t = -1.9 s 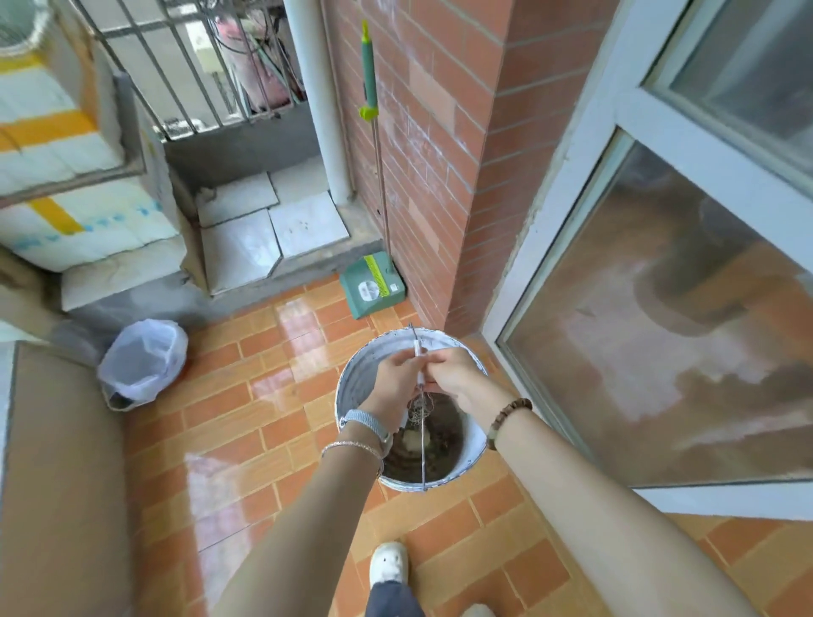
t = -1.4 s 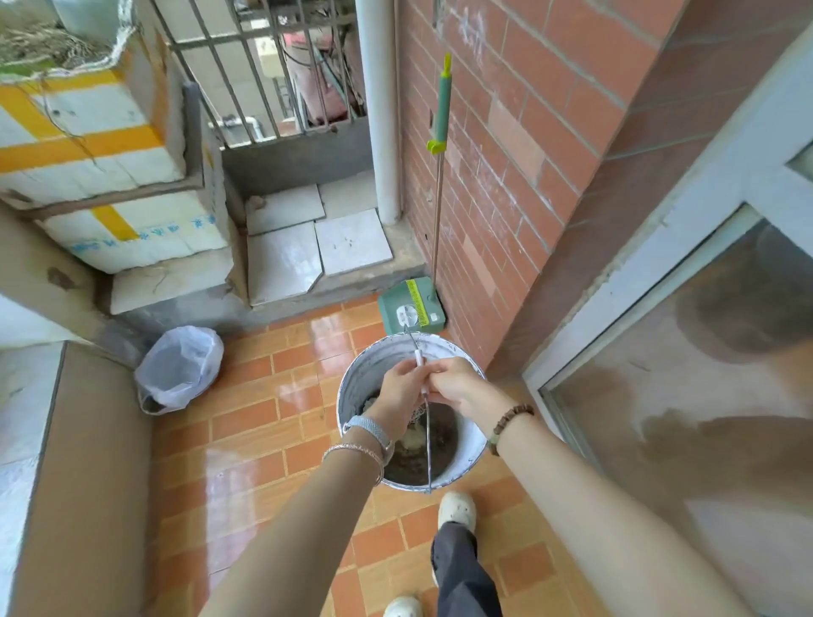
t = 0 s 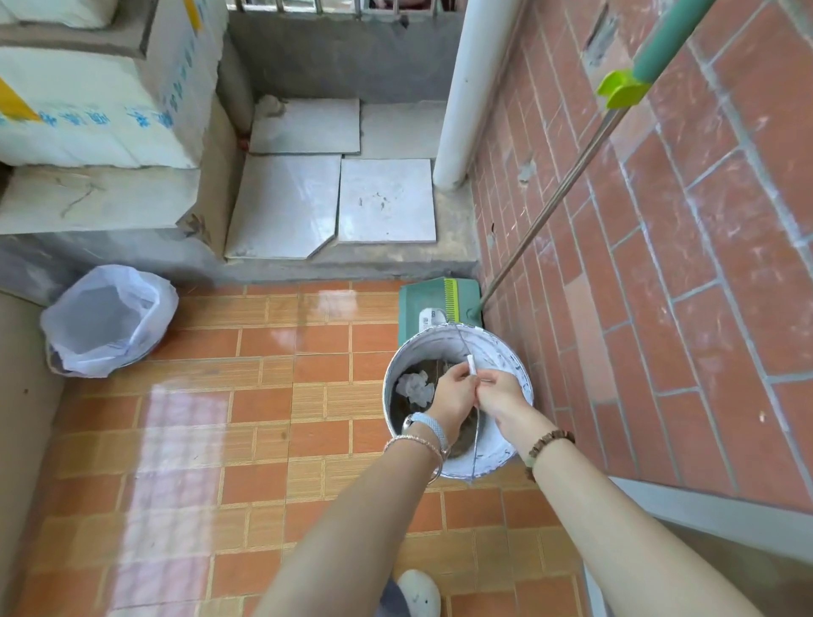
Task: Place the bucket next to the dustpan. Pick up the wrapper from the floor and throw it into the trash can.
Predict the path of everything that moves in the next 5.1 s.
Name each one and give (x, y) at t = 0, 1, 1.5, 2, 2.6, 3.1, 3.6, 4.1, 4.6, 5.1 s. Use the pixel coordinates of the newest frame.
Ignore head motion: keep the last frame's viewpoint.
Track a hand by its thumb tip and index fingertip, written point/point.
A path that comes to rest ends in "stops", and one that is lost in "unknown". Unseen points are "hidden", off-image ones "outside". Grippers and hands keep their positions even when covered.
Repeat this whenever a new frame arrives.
left hand: (474, 385)/(483, 373) (491, 379)/(497, 378) (534, 400)/(546, 421) (550, 426)/(558, 443) (420, 438)/(431, 400) outside/(115, 547) outside outside outside outside
right hand: (474, 388)/(462, 375) (490, 386)/(481, 377) (527, 404)/(516, 405) (539, 434)/(538, 425) (514, 420)/(507, 384) (441, 532)/(411, 474) outside outside outside (400, 566)/(391, 552)

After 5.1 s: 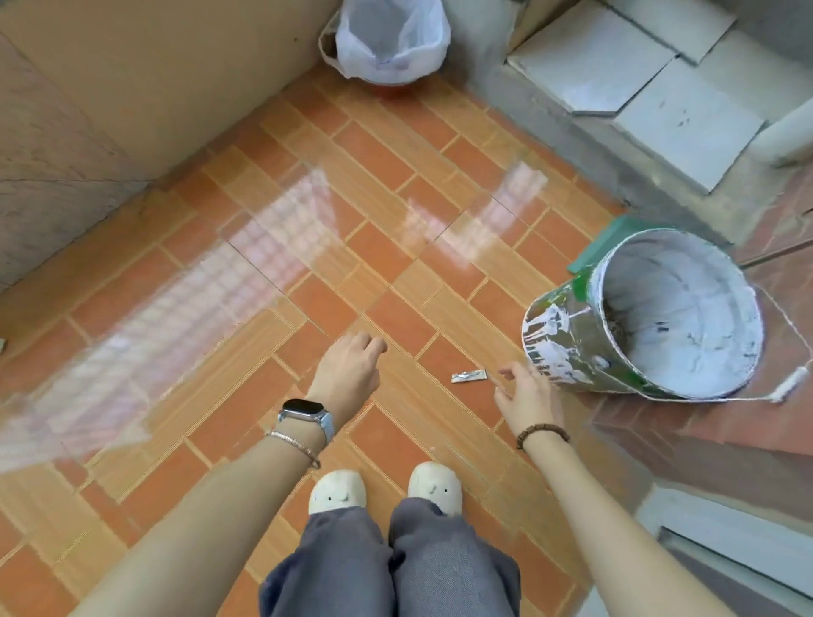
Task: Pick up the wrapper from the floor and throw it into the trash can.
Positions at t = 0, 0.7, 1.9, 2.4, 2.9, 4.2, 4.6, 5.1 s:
long white and silver wrapper: (469, 377) (461, 378) (424, 356) (386, 327) (276, 303) hidden hidden hidden
left hand: (365, 361)/(379, 343) (437, 374)/(442, 363) (424, 354)/(421, 354) (368, 325)/(365, 326) (249, 316)/(246, 318) unknown
right hand: (502, 387)/(500, 371) (465, 381)/(467, 371) (427, 362)/(428, 360) (401, 330)/(399, 323) (304, 300)/(299, 288) unknown

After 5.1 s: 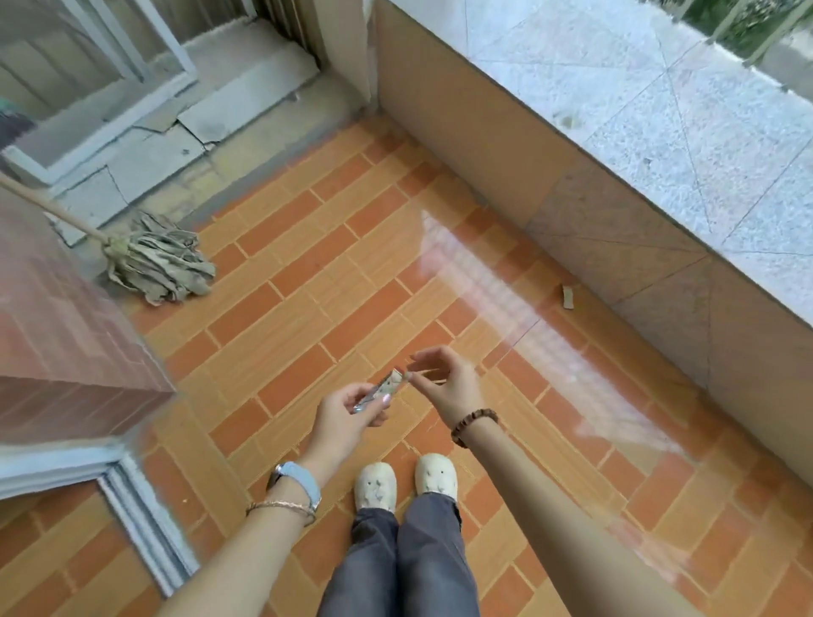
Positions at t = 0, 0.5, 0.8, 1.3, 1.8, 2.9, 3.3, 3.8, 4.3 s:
long white and silver wrapper: (380, 391) (330, 399) (329, 400) (323, 409) (336, 413) (375, 396) (422, 370) (488, 332) (617, 335)
small crumpled foil wrapper scrap: (368, 404) (368, 404) (368, 404) (363, 402) (334, 423) (370, 401) (414, 375) (473, 338) (587, 340)
left hand: (386, 399)/(388, 395) (333, 404)/(334, 402) (333, 403)/(332, 400) (330, 414)/(328, 406) (333, 409)/(342, 406) (368, 387)/(382, 388) (426, 362)/(433, 365) (493, 323)/(502, 330) (629, 316)/(641, 334)
right hand: (406, 374)/(413, 361) (394, 396)/(396, 391) (380, 397)/(380, 391) (356, 407)/(359, 399) (355, 393)/(356, 392) (386, 371)/(382, 369) (430, 362)/(429, 356) (500, 321)/(500, 313) (632, 309)/(631, 301)

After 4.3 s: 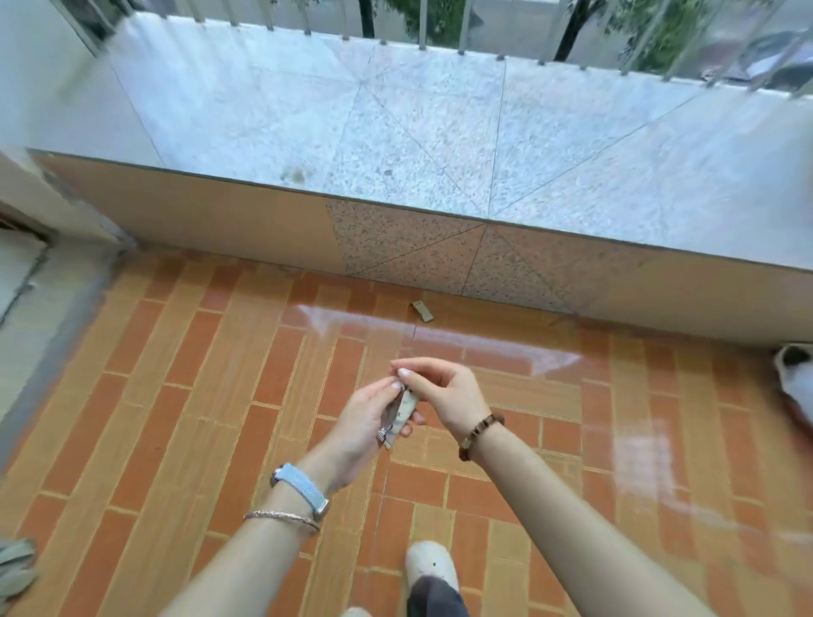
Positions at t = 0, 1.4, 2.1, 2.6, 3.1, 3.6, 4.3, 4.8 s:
long white and silver wrapper: (403, 411) (408, 317) (382, 337) (374, 336) (401, 333) (446, 333) (659, 352) outside
small crumpled foil wrapper scrap: (386, 427) (405, 312) (381, 335) (372, 336) (399, 334) (448, 332) (698, 355) outside
cream wrapper with red print: (422, 310) (422, 310) (422, 310) (419, 307) (416, 322) (458, 326) (723, 349) outside
left hand: (402, 382)/(425, 391) (404, 300)/(417, 300) (377, 325)/(387, 324) (368, 325)/(377, 323) (396, 323)/(405, 323) (444, 321)/(453, 323) (683, 326)/(701, 346) outside
right hand: (397, 376)/(390, 370) (442, 303)/(444, 294) (422, 317)/(428, 307) (420, 315)/(424, 305) (417, 326)/(420, 321) (455, 334)/(460, 323) (719, 342)/(721, 331) outside

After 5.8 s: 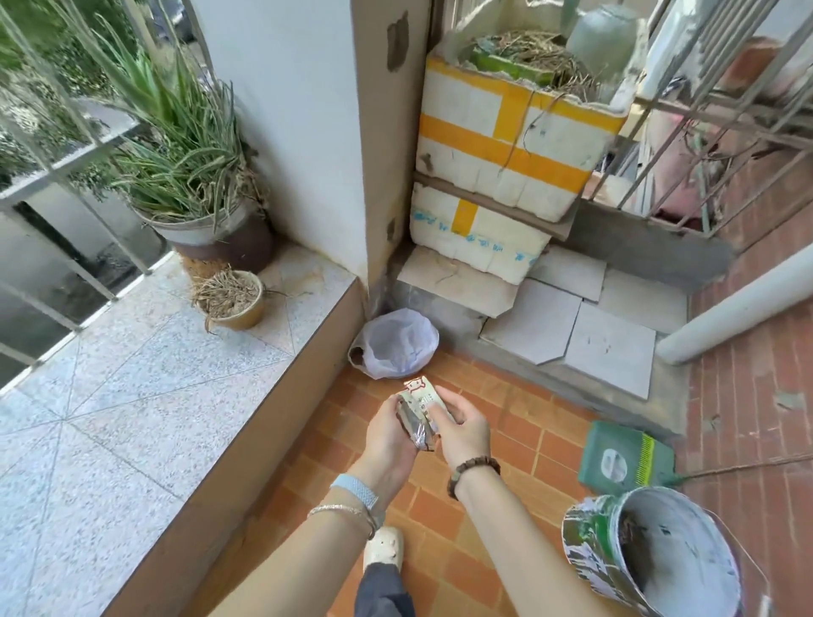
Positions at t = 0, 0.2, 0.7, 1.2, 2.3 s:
long white and silver wrapper: (410, 415) (403, 378) (410, 337) (406, 342) (398, 365)
small crumpled foil wrapper scrap: (417, 431) (409, 388) (416, 342) (408, 343) hidden
cream wrapper with red print: (428, 398) (418, 360) (422, 318) (413, 334) (400, 346)
left hand: (398, 401)/(420, 400) (391, 359)/(412, 357) (399, 320)/(415, 319) (397, 331)/(409, 330) (378, 341)/(384, 350)
right hand: (432, 407)/(432, 389) (423, 365)/(422, 351) (426, 321)/(422, 312) (415, 336)/(415, 331) (406, 341)/(402, 342)

